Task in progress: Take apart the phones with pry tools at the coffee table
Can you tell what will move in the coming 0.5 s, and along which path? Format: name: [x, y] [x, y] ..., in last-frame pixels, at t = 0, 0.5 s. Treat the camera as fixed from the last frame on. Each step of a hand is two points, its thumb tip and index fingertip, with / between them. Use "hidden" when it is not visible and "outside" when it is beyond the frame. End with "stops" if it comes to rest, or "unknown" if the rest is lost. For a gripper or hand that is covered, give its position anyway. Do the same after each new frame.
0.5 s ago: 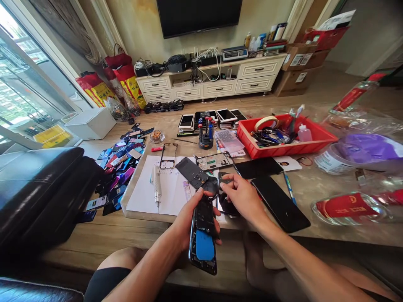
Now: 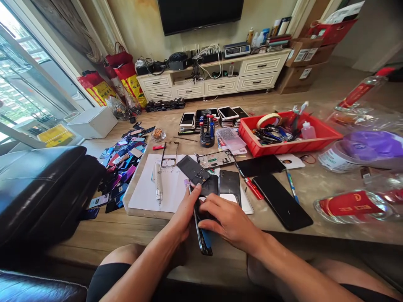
right hand: [198, 225]/[201, 215] [202, 218]/[201, 214]

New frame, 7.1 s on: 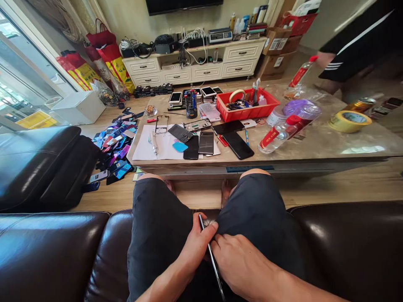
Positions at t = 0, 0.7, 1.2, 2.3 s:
opened smartphone body: [211, 256] [223, 267] [220, 262] [220, 266]
left hand: [217, 220]/[208, 222] [232, 239]/[224, 232] [226, 229]/[221, 228] [230, 238]/[223, 230]
right hand: [224, 256]/[211, 250] [230, 265]/[232, 269] [225, 261]/[226, 260] [231, 262]/[233, 268]

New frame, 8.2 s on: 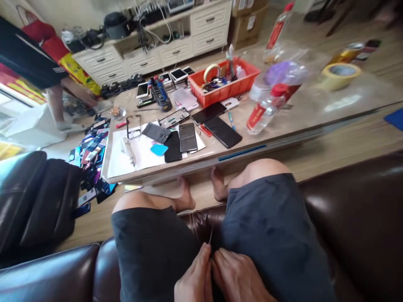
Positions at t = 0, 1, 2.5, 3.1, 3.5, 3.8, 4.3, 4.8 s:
opened smartphone body: [210, 256] [203, 267] [214, 295] [215, 293] [210, 297] [204, 290] [198, 280] [194, 270]
black phone battery: hidden hidden hidden hidden [214, 276] [206, 272] [212, 260] [207, 257]
left hand: [207, 265]/[207, 250] [208, 268]/[202, 242] [216, 265]/[207, 251] [218, 262]/[208, 249] [212, 270]/[204, 252] [199, 259]/[198, 239] [189, 256]/[188, 224] [197, 229]/[200, 234]
right hand: [211, 266]/[210, 268] [216, 270]/[208, 254] [222, 287]/[228, 292] [228, 275]/[238, 284] [233, 273]/[246, 284] [231, 266]/[220, 263] [212, 248]/[215, 253] [209, 246]/[207, 235]

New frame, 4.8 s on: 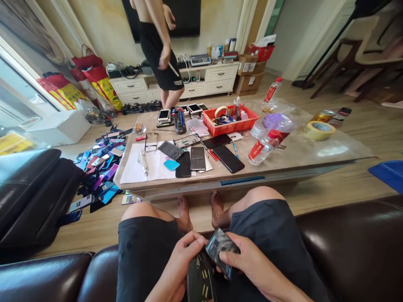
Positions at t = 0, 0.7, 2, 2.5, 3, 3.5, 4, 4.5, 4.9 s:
opened smartphone body: [200, 279] [201, 258] [202, 247] [194, 228] [187, 211] [200, 223] [196, 223] [195, 223] [188, 217]
black phone battery: [222, 251] [215, 242] [280, 175] [294, 156] [290, 157] stops
left hand: [206, 237]/[206, 246] [209, 236]/[200, 244] [197, 210]/[196, 211] [187, 207]/[180, 197] [176, 196]/[168, 186] [179, 208]/[197, 209] [185, 207]/[207, 211] [184, 205]/[210, 213] [178, 205]/[195, 208]
right hand: [218, 252]/[213, 247] [213, 240]/[209, 244] [294, 184]/[289, 187] [295, 162]/[302, 160] [234, 210]/[228, 204] [211, 194]/[205, 194] [198, 204]/[195, 194] [207, 193]/[201, 190] [205, 194]/[201, 193]

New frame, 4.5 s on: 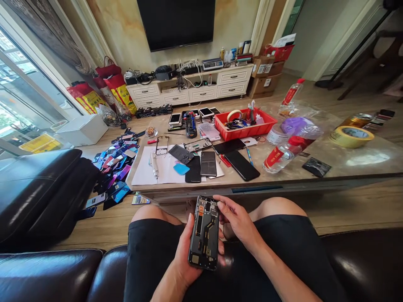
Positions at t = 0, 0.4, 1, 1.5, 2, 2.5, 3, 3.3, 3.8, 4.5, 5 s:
opened smartphone body: [205, 233] [197, 227] [192, 221] [193, 215] [184, 221] [179, 214] [191, 222] [199, 229] [207, 240] [209, 242] [209, 238]
cracked black phone back cover: [181, 154] [181, 154] [181, 154] [181, 154] [181, 154] [184, 144] [236, 180] [235, 237] [206, 239] [209, 240] [209, 237]
left hand: [193, 213]/[221, 225] [188, 212]/[205, 217] [196, 212]/[184, 199] [199, 209]/[183, 199] [182, 208]/[190, 210] [173, 204]/[187, 200] [196, 221]/[197, 205] [196, 215]/[212, 217] [191, 215]/[225, 234] [212, 234]/[223, 234] [212, 232]/[219, 228]
right hand: [218, 202]/[212, 198] [216, 203]/[212, 201] [202, 168]/[214, 160] [212, 168]/[217, 159] [203, 169]/[203, 159] [193, 147]/[196, 145] [252, 189]/[249, 179] [242, 199]/[248, 208] [207, 206]/[214, 213] [209, 208]/[216, 216] [213, 207]/[213, 204]

